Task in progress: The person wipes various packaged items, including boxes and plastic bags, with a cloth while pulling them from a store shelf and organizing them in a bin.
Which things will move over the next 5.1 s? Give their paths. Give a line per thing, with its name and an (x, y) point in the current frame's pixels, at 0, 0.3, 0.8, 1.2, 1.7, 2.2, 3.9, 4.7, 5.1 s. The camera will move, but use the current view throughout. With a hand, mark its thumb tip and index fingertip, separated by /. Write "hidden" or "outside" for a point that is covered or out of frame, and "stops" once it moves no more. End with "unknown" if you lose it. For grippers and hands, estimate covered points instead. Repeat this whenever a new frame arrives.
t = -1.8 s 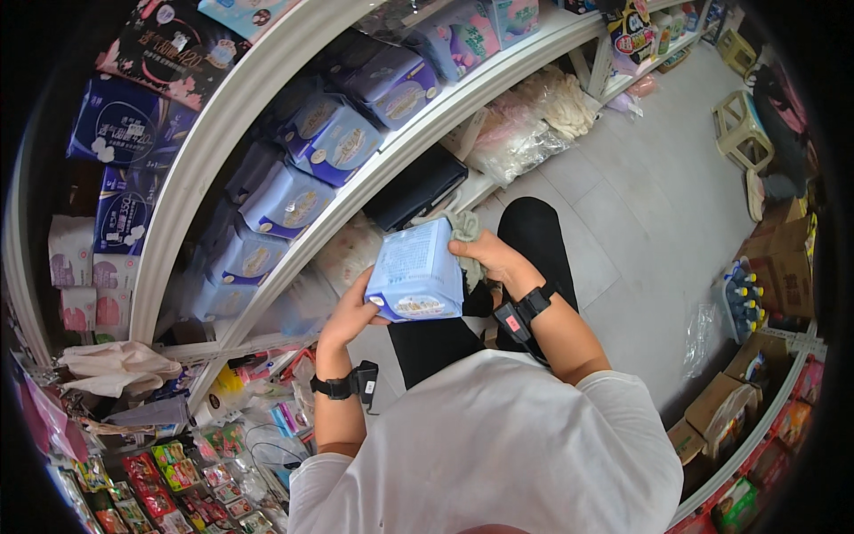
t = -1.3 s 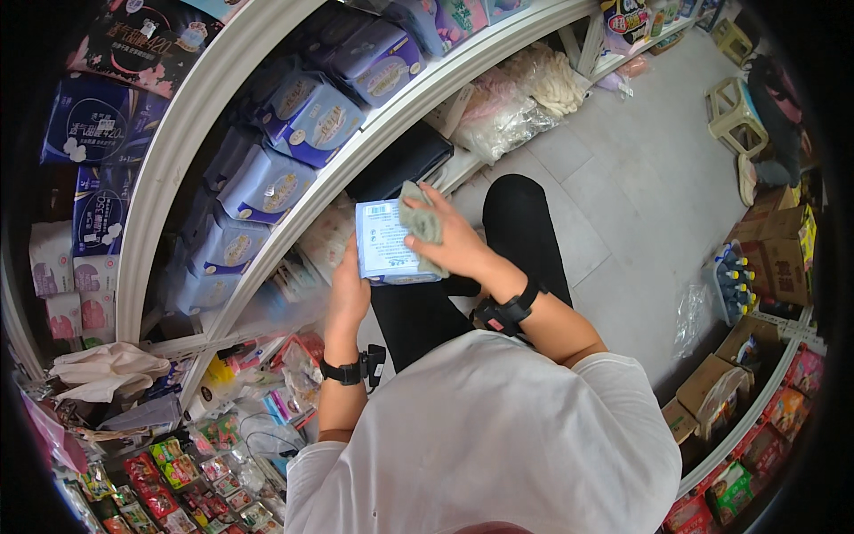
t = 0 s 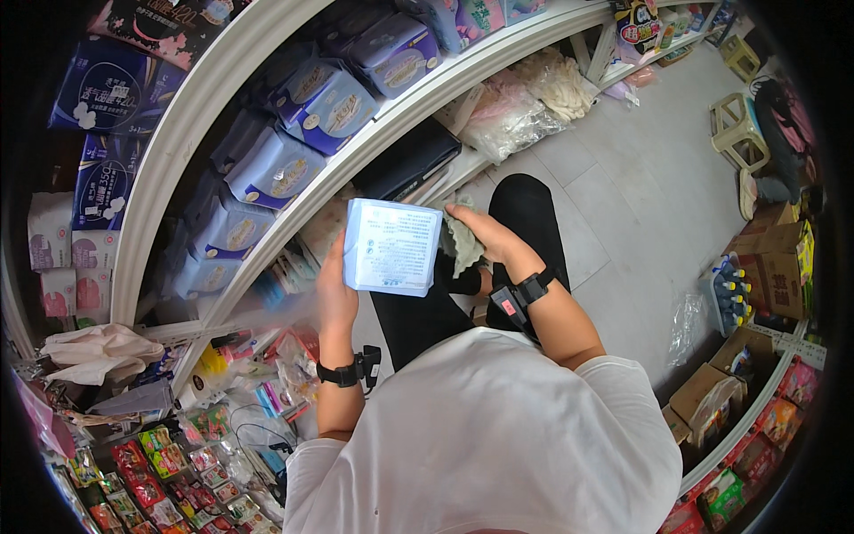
blue sanitary pad pack: (392, 247) (401, 244) (408, 230) (404, 259) (396, 256) (387, 247) (395, 241) (375, 260) (367, 244)
gray-green cloth: (462, 243) (461, 261) (464, 238) (446, 227) (433, 226) (407, 237) (392, 284) (445, 245) (429, 246)
left hand: (349, 262)/(343, 230) (360, 255)/(345, 223) (354, 267)/(346, 239) (363, 265)/(362, 247) (358, 268)/(360, 246) (356, 270)/(353, 243) (361, 282)/(355, 233) (331, 269)/(314, 240) (326, 267)/(309, 244)
right hand: (447, 204)/(431, 219) (452, 204)/(416, 226) (450, 216)/(428, 217) (442, 239)/(422, 212) (434, 253)/(416, 216) (414, 265)/(390, 227) (396, 285)/(383, 264) (433, 234)/(421, 233) (415, 238)/(401, 235)

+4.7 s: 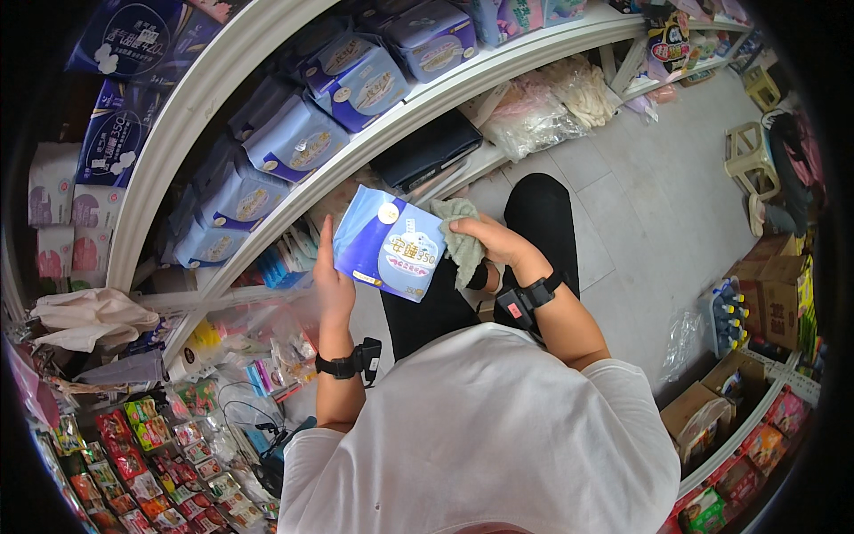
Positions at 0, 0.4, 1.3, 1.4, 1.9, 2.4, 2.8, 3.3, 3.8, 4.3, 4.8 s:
blue sanitary pad pack: (390, 243) (381, 227) (389, 280) (395, 277) (412, 253) (420, 259) (375, 288) (304, 333) (228, 353) (189, 311) (188, 277)
gray-green cloth: (462, 235) (446, 235) (456, 277) (468, 277) (478, 260) (466, 255) (420, 298) (354, 328) (298, 314) (356, 294) (387, 285)
left hand: (343, 249)/(328, 217) (337, 247)/(321, 221) (355, 303)/(331, 271) (353, 328)/(328, 288) (425, 396)/(425, 386) (419, 393)/(425, 389) (353, 388)/(358, 387) (255, 358)/(262, 325) (238, 349)/(235, 324) (203, 315)/(200, 300) (200, 287)/(193, 277)
right hand: (451, 223)/(438, 221) (434, 225)/(418, 221) (433, 248)/(412, 247) (438, 248)/(415, 248) (448, 232)/(438, 231) (436, 235)/(436, 241) (397, 274)/(400, 276) (322, 331)/(329, 280) (295, 331)/(289, 290) (347, 293)/(348, 277) (378, 283)/(383, 268)

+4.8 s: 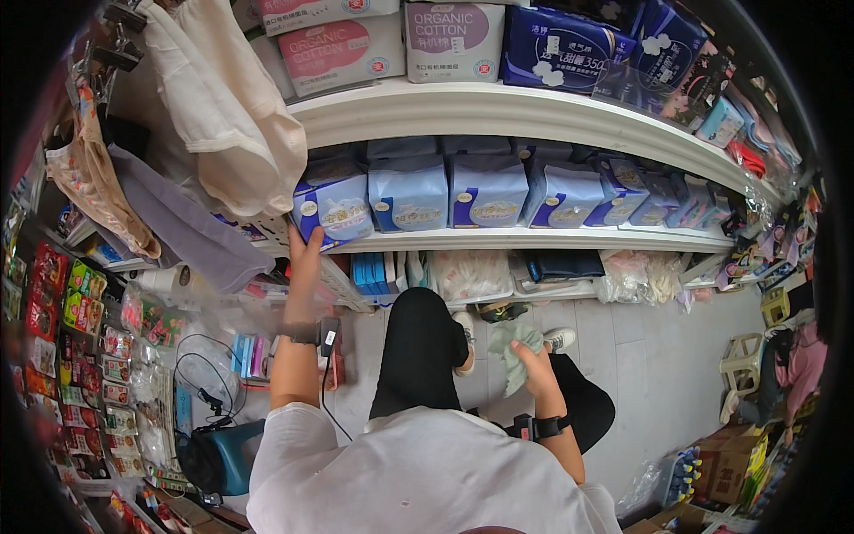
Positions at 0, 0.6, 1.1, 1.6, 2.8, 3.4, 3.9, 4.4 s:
gray-green cloth: (514, 350) (510, 354) (531, 365) (548, 392) (544, 412) (538, 414) (566, 376) (553, 373)
clear plastic bin of packaged goods: (391, 275) (391, 275) (391, 275) (390, 282) (372, 332) (458, 359) (490, 320) (491, 295)
left hand: (315, 227)/(302, 209) (322, 252)/(303, 236) (373, 300)/(374, 304) (385, 293)/(390, 298) (332, 365)/(337, 359) (347, 313)/(358, 307) (396, 287)/(408, 283) (402, 286)/(410, 279)
right hand: (514, 344)/(512, 334) (509, 347)/(505, 338) (534, 359)/(530, 352) (553, 385)/(550, 381) (553, 397)/(545, 385) (536, 398)/(538, 372) (562, 357)/(562, 349) (548, 353)/(555, 336)

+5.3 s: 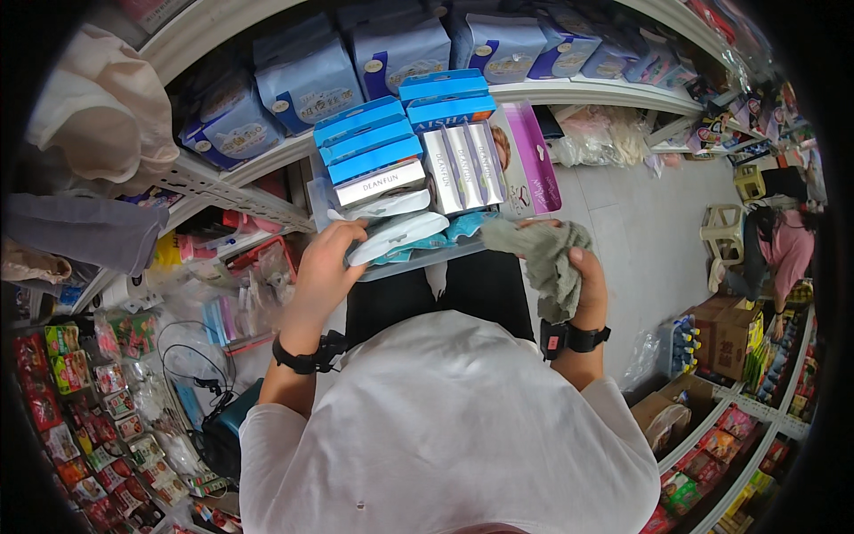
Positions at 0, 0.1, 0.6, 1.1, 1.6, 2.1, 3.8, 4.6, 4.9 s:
gray-green cloth: (544, 256) (531, 256) (468, 194) (390, 177) (372, 169) (345, 182) (442, 157) (398, 176) (330, 200)
white face mask pouch: (398, 236) (395, 232) (358, 208) (338, 188) (337, 189) (344, 197) (328, 203) (363, 197) (395, 168)
left hand: (364, 256)/(360, 236) (362, 248)/(357, 236) (306, 201)/(306, 205) (291, 179)/(307, 162) (292, 181)/(319, 153) (288, 185)/(314, 161) (267, 195)/(318, 159) (319, 211)/(326, 185) (326, 210)/(327, 179)
right hand: (575, 246)/(537, 219) (562, 240)/(517, 219) (487, 219)/(454, 130) (371, 204)/(367, 130) (365, 208)/(346, 137) (354, 239)/(314, 176) (450, 180)/(429, 171) (389, 180)/(386, 133) (344, 243)/(313, 203)

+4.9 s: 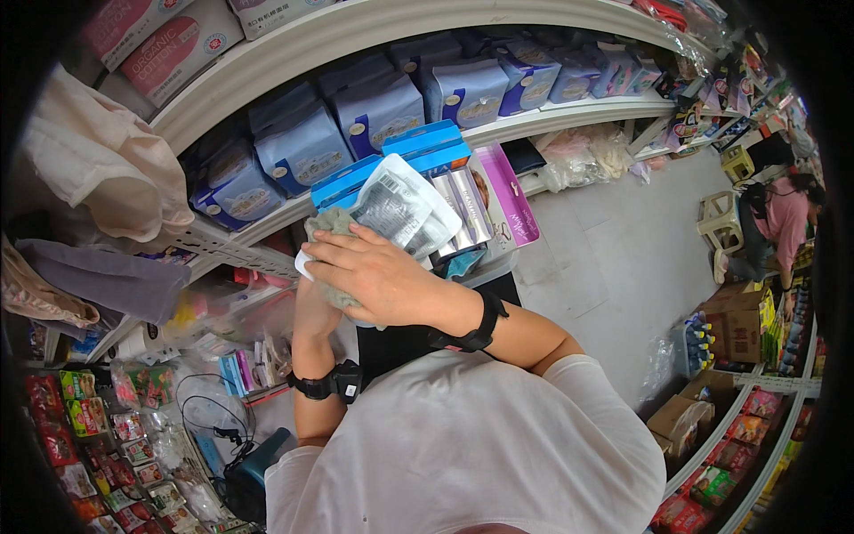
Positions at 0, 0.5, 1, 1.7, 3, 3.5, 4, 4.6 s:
gray-green cloth: (332, 254) (378, 218) (410, 226) (414, 225) (353, 286) (435, 253) (433, 240) (425, 257)
white face mask pouch: (387, 220) (374, 245) (369, 249) (366, 245) (380, 223) (371, 230) (356, 249) (335, 236)
left hand: (330, 263)/(329, 234) (331, 263)/(334, 239) (332, 261)/(335, 236) (324, 257)/(329, 230) (296, 240)/(333, 227) (294, 238)/(330, 221) (271, 257)/(313, 226) (336, 257)/(327, 224)
right hand: (349, 292)/(317, 258) (381, 247)/(362, 211) (400, 214)/(400, 173) (417, 242)/(401, 196) (372, 310)/(337, 286) (423, 254)/(418, 233) (424, 237)/(420, 220) (404, 237)/(408, 227)

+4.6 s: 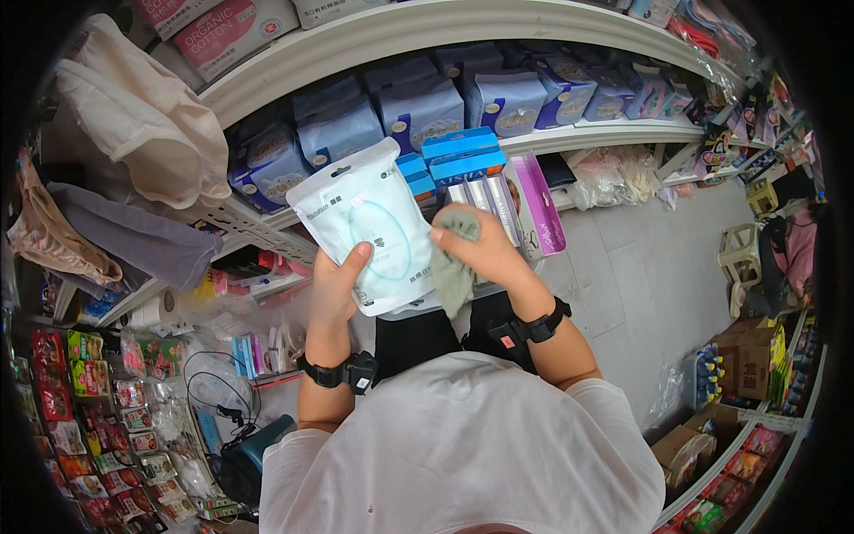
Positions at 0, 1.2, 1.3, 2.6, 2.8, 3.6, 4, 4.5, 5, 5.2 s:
gray-green cloth: (454, 256) (416, 251) (417, 251) (458, 297) (462, 287) (486, 264) (476, 267) (473, 264) (476, 241) (483, 213)
white face mask pouch: (368, 227) (378, 234) (374, 231) (365, 235) (384, 217) (329, 194) (391, 206) (398, 198) hidden hidden
blue AISHA box: hidden hidden hidden hidden hidden (415, 245) (414, 248) (410, 246) (408, 234) (378, 221)
left hand: (368, 246)/(361, 215) (371, 248)/(357, 218) (369, 247)/(354, 217) (341, 246)/(354, 225) (353, 251)/(363, 222) (339, 246)/(312, 214) (374, 247)/(359, 219) (366, 242)/(357, 214) (384, 256)/(357, 221) (349, 243)/(326, 217)
right hand: (436, 234)/(440, 226) (411, 243)/(398, 189) (412, 247)/(398, 192) (420, 264)/(415, 255) (438, 242)/(427, 236) (467, 234)/(460, 224) (460, 252)/(453, 232) (459, 239)/(448, 222) (460, 201)/(460, 194) (493, 182)/(507, 165)

